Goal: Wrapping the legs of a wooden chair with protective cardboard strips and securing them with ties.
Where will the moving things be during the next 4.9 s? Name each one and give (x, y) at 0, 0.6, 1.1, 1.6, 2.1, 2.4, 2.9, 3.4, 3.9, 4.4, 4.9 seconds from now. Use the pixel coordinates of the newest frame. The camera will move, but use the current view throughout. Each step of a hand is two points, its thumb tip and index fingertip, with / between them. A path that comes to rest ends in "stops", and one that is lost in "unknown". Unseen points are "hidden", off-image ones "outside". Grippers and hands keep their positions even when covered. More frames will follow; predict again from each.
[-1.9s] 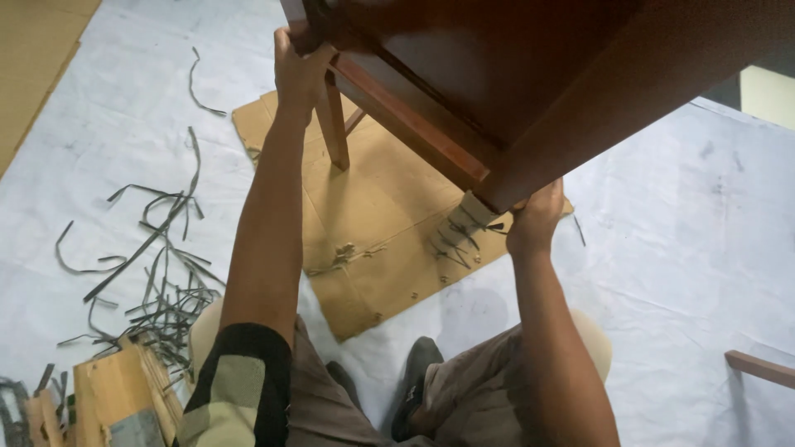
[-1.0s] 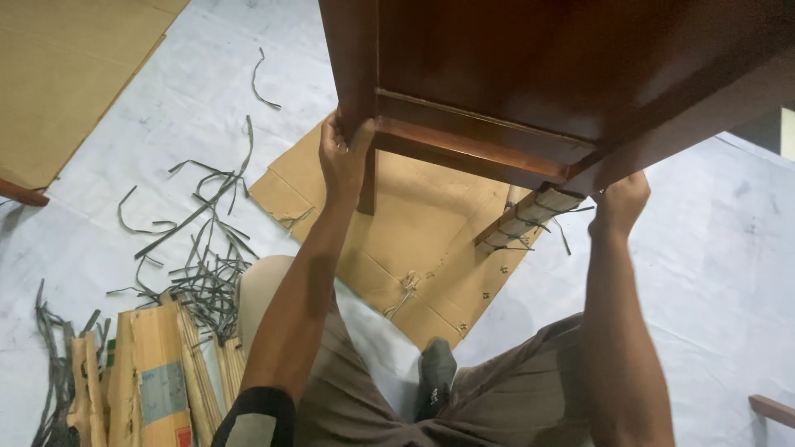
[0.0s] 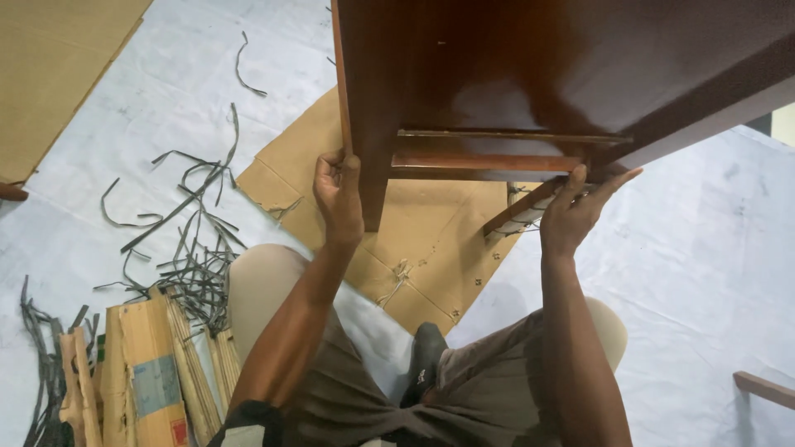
folded cardboard strip: (226, 364) (226, 364) (226, 364) (226, 364) (226, 364) (226, 364) (226, 364) (226, 364) (226, 364) (174, 355) (157, 342)
left hand: (354, 154)/(349, 159) (348, 150)/(357, 161) (393, 142)/(399, 158) (477, 167)/(481, 168) (475, 185)/(480, 185) (464, 202)/(477, 192) (474, 187)/(482, 168) (391, 237)/(392, 228) (315, 281)/(308, 269) (231, 305)/(225, 305) (205, 317)/(198, 315)
right hand: (574, 164)/(633, 166) (523, 167)/(597, 167) (564, 143)/(628, 139) (637, 100)/(665, 85) (503, 200)/(532, 176) (484, 207)/(526, 183) (484, 186)/(522, 162) (396, 231)/(412, 228) (330, 280)/(335, 272) (320, 302)/(325, 291) (319, 306)/(325, 296)

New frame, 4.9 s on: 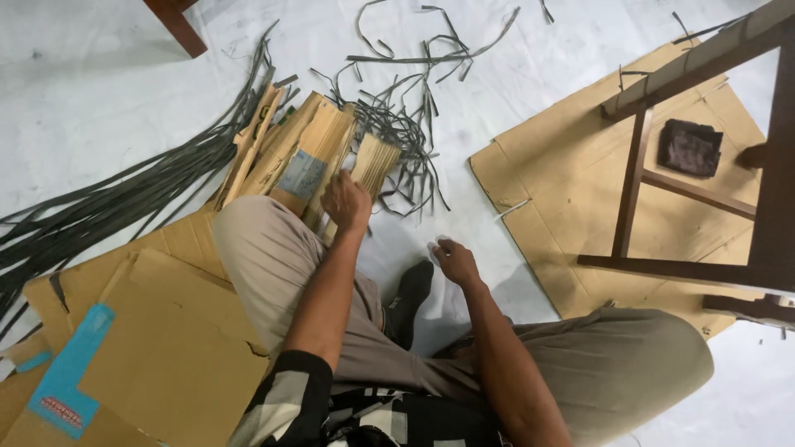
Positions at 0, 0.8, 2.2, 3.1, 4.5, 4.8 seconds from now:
folded cardboard strip: (361, 184) (473, 217) (707, 288) (708, 282) (677, 269) (677, 269)
left hand: (355, 183)/(351, 178) (472, 185)/(481, 190) (671, 260)/(676, 250) (670, 277)/(678, 252) (447, 212)/(441, 200) (425, 202)/(421, 188)
right hand: (434, 247)/(439, 242) (464, 237)/(462, 214) (662, 295)/(692, 298) (655, 283)/(692, 291) (486, 251)/(493, 254) (477, 251)/(484, 254)

